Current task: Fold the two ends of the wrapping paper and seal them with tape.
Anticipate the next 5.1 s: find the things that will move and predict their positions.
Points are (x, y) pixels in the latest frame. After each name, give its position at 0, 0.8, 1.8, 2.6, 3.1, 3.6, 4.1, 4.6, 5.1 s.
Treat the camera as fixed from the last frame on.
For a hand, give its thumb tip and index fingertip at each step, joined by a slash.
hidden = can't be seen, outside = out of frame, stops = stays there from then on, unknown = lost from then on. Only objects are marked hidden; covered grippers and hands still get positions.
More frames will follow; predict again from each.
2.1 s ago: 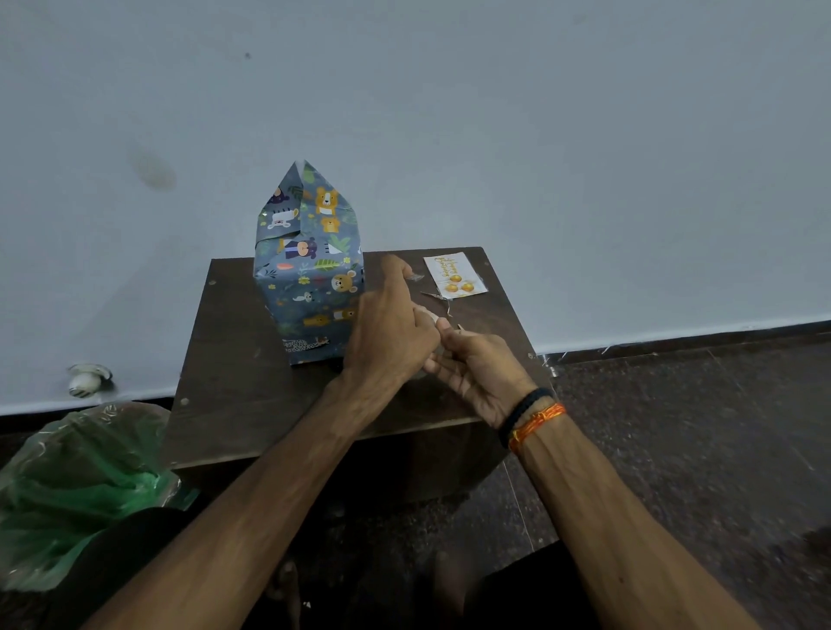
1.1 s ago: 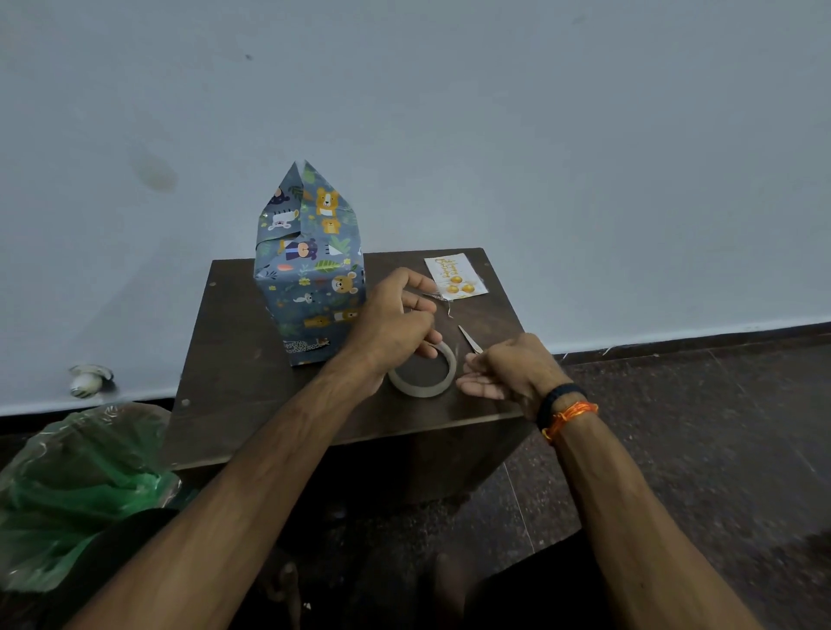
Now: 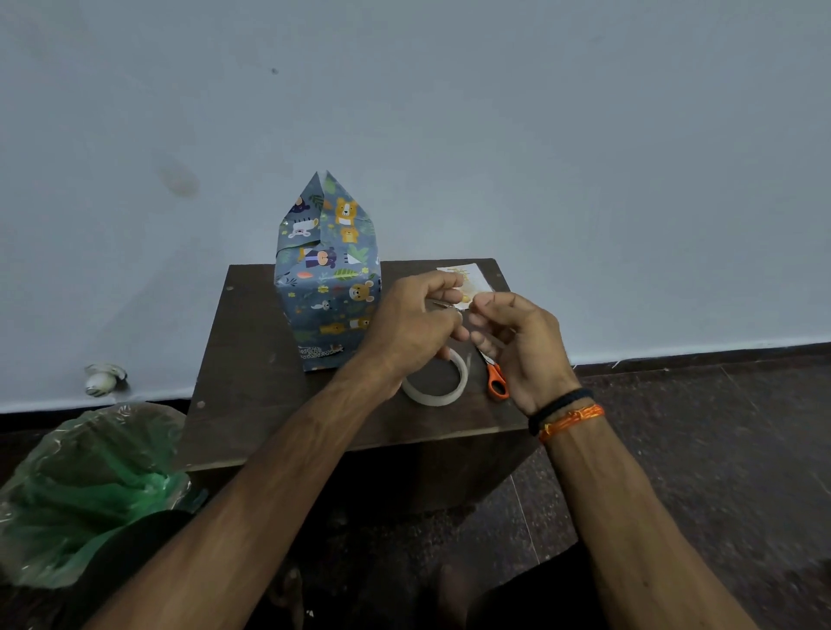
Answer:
box wrapped in blue animal-print paper: (330, 286) (330, 286) (338, 300) (330, 302) (332, 302) (333, 304) (341, 308) stops
small strip of clear tape: (470, 292) (434, 257) hidden (367, 185) (354, 224) (338, 272) (340, 288) (337, 290) hidden
left hand: (447, 319)/(458, 279) (300, 230)/(260, 173) (307, 246)/(328, 231) (308, 263)/(335, 247) (330, 289)/(334, 256) (339, 290)/(330, 259) (350, 317)/(332, 282) (346, 318)/(327, 272) (347, 315)/(342, 280)
right hand: (478, 308)/(475, 304) (422, 296)/(426, 271) (357, 255)/(392, 214) (355, 249)/(386, 199) (383, 260)/(378, 233) (373, 291)/(341, 283) (373, 312)/(340, 306) stops

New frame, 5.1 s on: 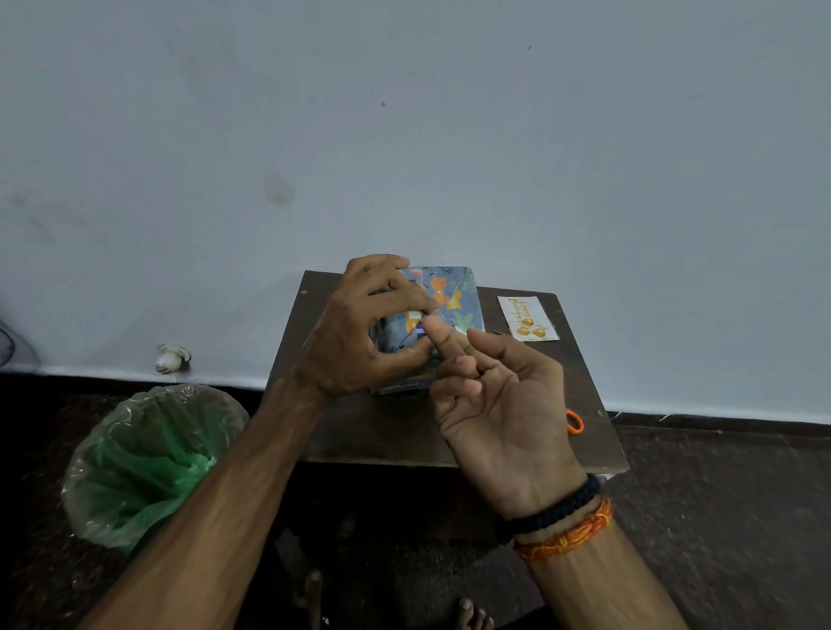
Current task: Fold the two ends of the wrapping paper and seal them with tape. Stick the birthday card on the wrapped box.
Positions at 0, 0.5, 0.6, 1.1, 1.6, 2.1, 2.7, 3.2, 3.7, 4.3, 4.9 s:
box wrapped in blue animal-print paper: (426, 327) (424, 326) (425, 327) (425, 326) (413, 309) (428, 296) (403, 322) (399, 320) (400, 326) (399, 323) (392, 318)
left hand: (427, 335)/(426, 301) (428, 329)/(425, 309) (427, 328)/(426, 311) (436, 323)/(423, 320) (422, 314)/(398, 258) (396, 318)/(375, 263) (366, 300)/(365, 312) (352, 329)/(341, 310) (384, 307)/(342, 315) (365, 281)/(328, 310) (375, 278)/(337, 301)
right hand: (463, 342)/(426, 328) (471, 332)/(424, 320) (477, 329)/(427, 313) (515, 334)/(502, 313) (474, 358)/(473, 344) (472, 321)/(503, 305) (453, 356)/(457, 319) (453, 367)/(451, 319) (442, 324)/(461, 310) (450, 308)/(453, 304) (460, 310)/(449, 308)

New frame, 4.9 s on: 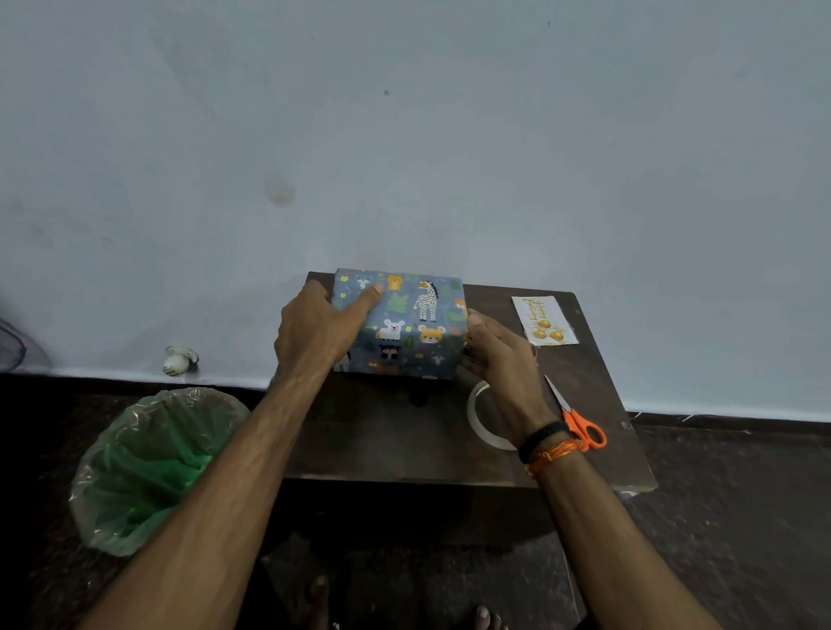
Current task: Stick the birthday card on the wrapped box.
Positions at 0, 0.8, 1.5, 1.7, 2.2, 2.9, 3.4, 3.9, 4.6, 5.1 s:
box wrapped in blue animal-print paper: (399, 325) (401, 324) (402, 323) (403, 323) (402, 323) (424, 326) (425, 328) (418, 334) (418, 330) (418, 306)
white and gold birthday card: (544, 320) (540, 317) (537, 317) (538, 314) (538, 308) (526, 293) (521, 248) (430, 287) (422, 299) (419, 298)
left hand: (379, 283)/(339, 307) (334, 257)/(324, 289) (340, 255)/(336, 281) (339, 258)/(337, 281) (357, 271)/(338, 280) (394, 292)/(359, 283) (376, 267)/(373, 257) (382, 283)/(379, 265) (410, 351)/(399, 286) (390, 311)/(378, 253)
right hand: (471, 316)/(460, 312) (539, 329)/(572, 325) (534, 325)/(568, 330) (519, 322)/(581, 326) (537, 317)/(569, 301) (535, 307)/(543, 299) (529, 262)/(549, 254) (456, 284)/(475, 254) (446, 284)/(469, 273) (449, 287)/(475, 283)

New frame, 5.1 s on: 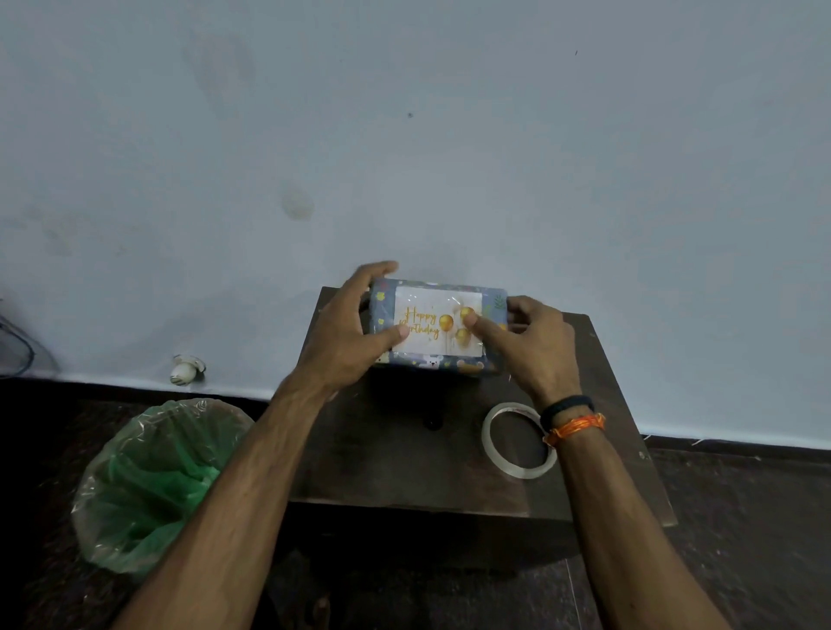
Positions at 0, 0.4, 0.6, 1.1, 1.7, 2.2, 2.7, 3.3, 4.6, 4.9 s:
box wrapped in blue animal-print paper: (438, 329) (430, 337) (430, 340) (431, 370) (426, 382) (432, 369) (425, 349) (427, 351) (422, 359) (422, 359)
white and gold birthday card: (439, 321) (428, 367) (427, 369) (436, 328) (435, 334) (494, 284) (446, 326) (437, 326) (422, 329) (423, 329)
left hand: (408, 333)/(398, 274) (396, 370)/(394, 315) (397, 373)/(392, 316) (406, 318)/(379, 290) (385, 420)/(403, 312) (402, 350)/(387, 317) (389, 304)/(396, 309) (388, 298)/(384, 289) (403, 341)/(394, 299) (395, 333)/(395, 296)
right hand: (469, 310)/(493, 305) (459, 368)/(486, 295) (463, 368)/(479, 302) (476, 313)/(495, 301) (465, 323)/(466, 302) (525, 293)/(528, 277) (477, 309)/(481, 293) (471, 301)/(483, 294) (444, 348)/(462, 301) (441, 349)/(456, 300)

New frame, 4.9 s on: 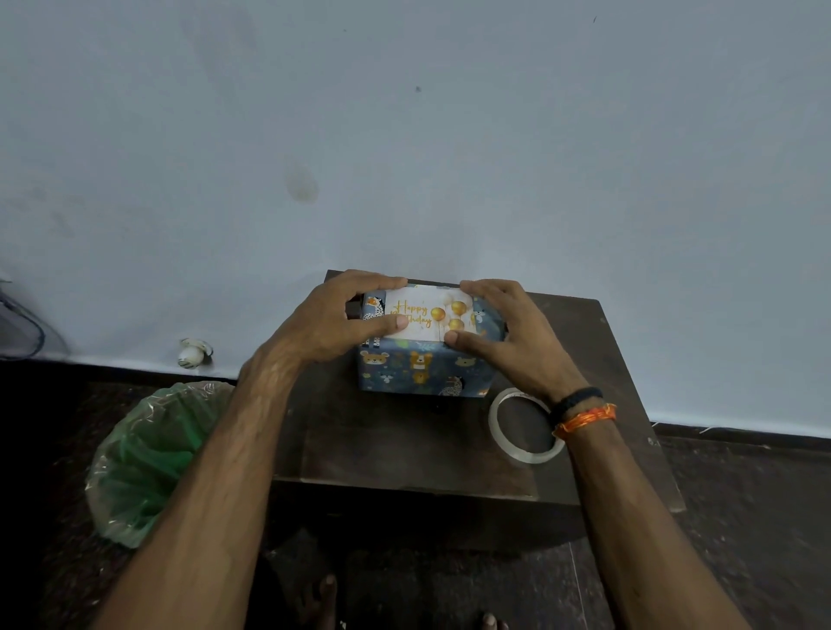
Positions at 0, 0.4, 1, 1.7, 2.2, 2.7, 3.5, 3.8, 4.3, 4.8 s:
roll of clear tape: (526, 425) (526, 425) (526, 425) (527, 426) (536, 415) (527, 380) (551, 386) (548, 391) (544, 419) (543, 422)
left hand: (401, 316)/(401, 279) (402, 315)/(405, 275) (399, 308)/(402, 281) (402, 291)/(410, 287) (501, 332)/(499, 329) (526, 359)/(534, 332) (532, 348)/(532, 360) stops
right hand: (448, 334)/(464, 284) (465, 315)/(480, 273) (576, 372)/(573, 371) (538, 435)/(563, 454) (559, 392)/(572, 407) (557, 381)/(573, 375) (539, 395)/(548, 388) (538, 391)/(546, 391) (527, 387)/(537, 403) (525, 391)/(534, 406)

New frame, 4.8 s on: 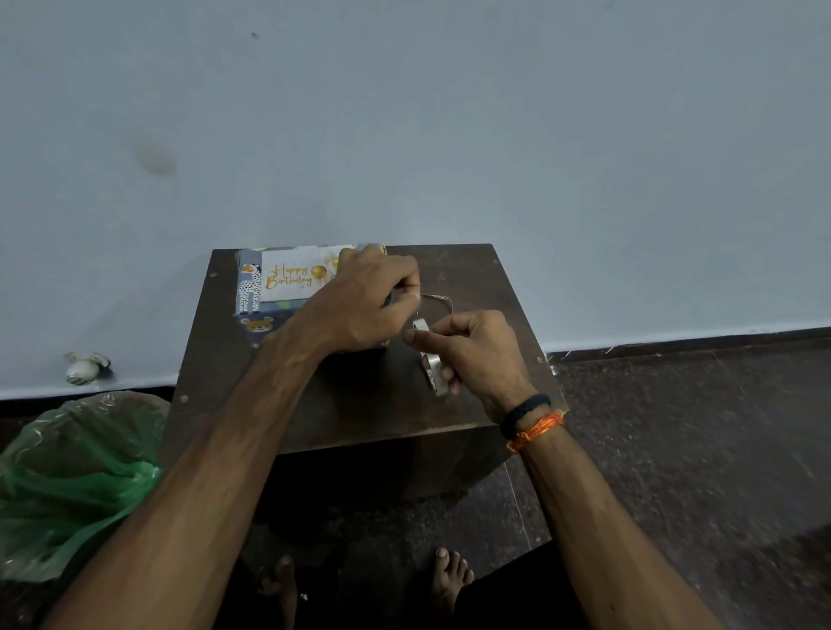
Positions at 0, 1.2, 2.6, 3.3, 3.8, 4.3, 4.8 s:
left hand: (413, 291)/(410, 301) (419, 264)/(422, 272) (436, 259)/(437, 269) (415, 302)/(422, 262) (426, 267)/(430, 276) (411, 262)/(433, 268) (406, 300)/(436, 268)
right hand: (411, 331)/(423, 344) (416, 323)/(416, 333) (412, 321)/(409, 338) stops

